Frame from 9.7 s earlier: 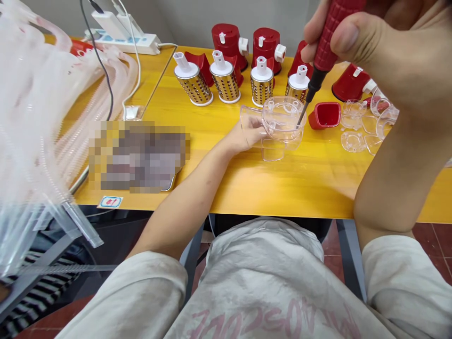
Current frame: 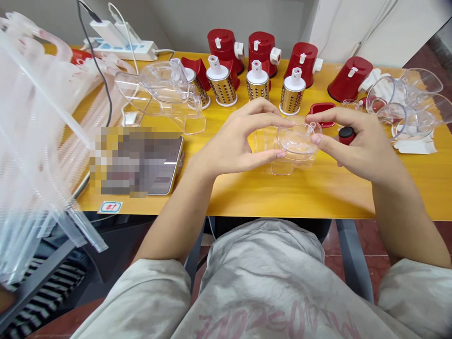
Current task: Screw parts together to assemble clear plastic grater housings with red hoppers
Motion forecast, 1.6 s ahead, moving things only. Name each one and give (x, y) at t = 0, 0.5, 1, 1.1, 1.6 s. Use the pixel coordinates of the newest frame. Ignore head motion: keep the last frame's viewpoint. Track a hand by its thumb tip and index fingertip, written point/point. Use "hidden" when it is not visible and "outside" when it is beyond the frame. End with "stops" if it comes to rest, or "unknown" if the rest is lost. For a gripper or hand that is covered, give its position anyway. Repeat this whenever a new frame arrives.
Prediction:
red and black screwdriver: (346, 137) (353, 99) (359, 67) (354, 73) (343, 85)
left hand: (289, 163)/(292, 132) (260, 162)/(274, 98) (250, 143)/(275, 115) (244, 134)/(274, 114) (240, 120)/(270, 114)

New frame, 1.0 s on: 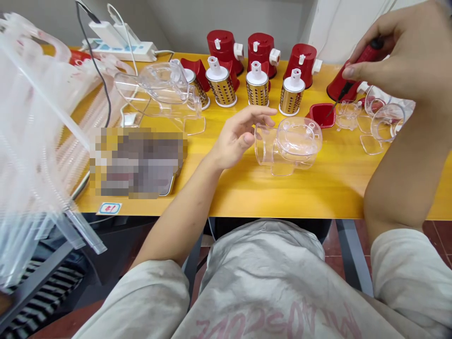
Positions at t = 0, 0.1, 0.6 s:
red and black screwdriver: (359, 68) (354, 73) (342, 86)
left hand: (250, 144)/(275, 115) (245, 134)/(274, 115) (240, 120)/(270, 115)
right hand: (341, 81)/(348, 70) (340, 84)/(346, 74) (331, 95)/(336, 87)

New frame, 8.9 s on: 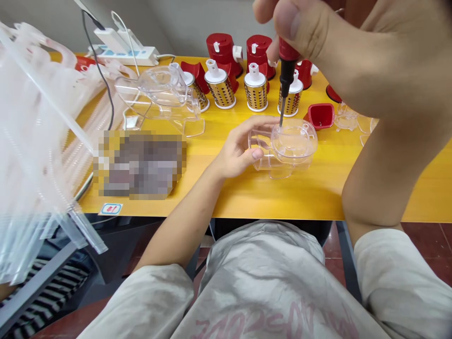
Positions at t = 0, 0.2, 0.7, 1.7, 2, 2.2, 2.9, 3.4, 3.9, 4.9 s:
red and black screwdriver: (288, 49) (285, 49) (288, 47) (284, 40) (283, 42) (278, 39) (284, 39) stops
right hand: outside (263, 10)/outside outside outside (253, 6)/outside outside outside outside outside (284, 9)/outside

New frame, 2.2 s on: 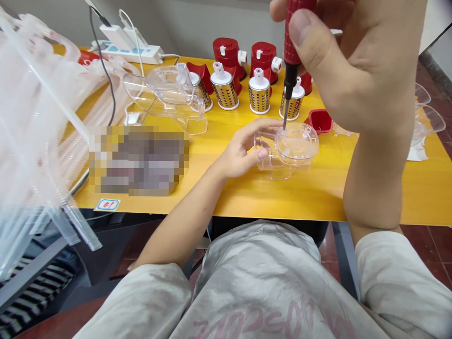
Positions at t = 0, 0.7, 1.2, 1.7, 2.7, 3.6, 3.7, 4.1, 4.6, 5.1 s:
left hand: (264, 163)/(281, 124) (263, 164)/(282, 124) (263, 162)/(282, 125) (254, 166)/(282, 122) stops
right hand: (298, 14)/(267, 2) (309, 11)/outside (307, 3)/outside (288, 14)/outside (301, 28)/outside (293, 22)/outside (299, 19)/outside (294, 22)/(286, 5) (296, 23)/(287, 3) (298, 29)/outside

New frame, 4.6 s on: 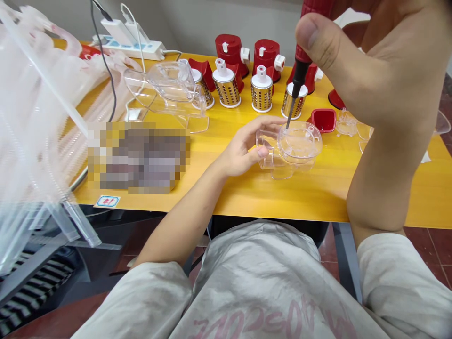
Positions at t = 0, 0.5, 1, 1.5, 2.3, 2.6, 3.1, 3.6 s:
right hand: (305, 15)/outside (306, 22)/outside (316, 8)/outside (316, 5)/outside (320, 0)/(302, 16) (317, 0)/outside outside outside

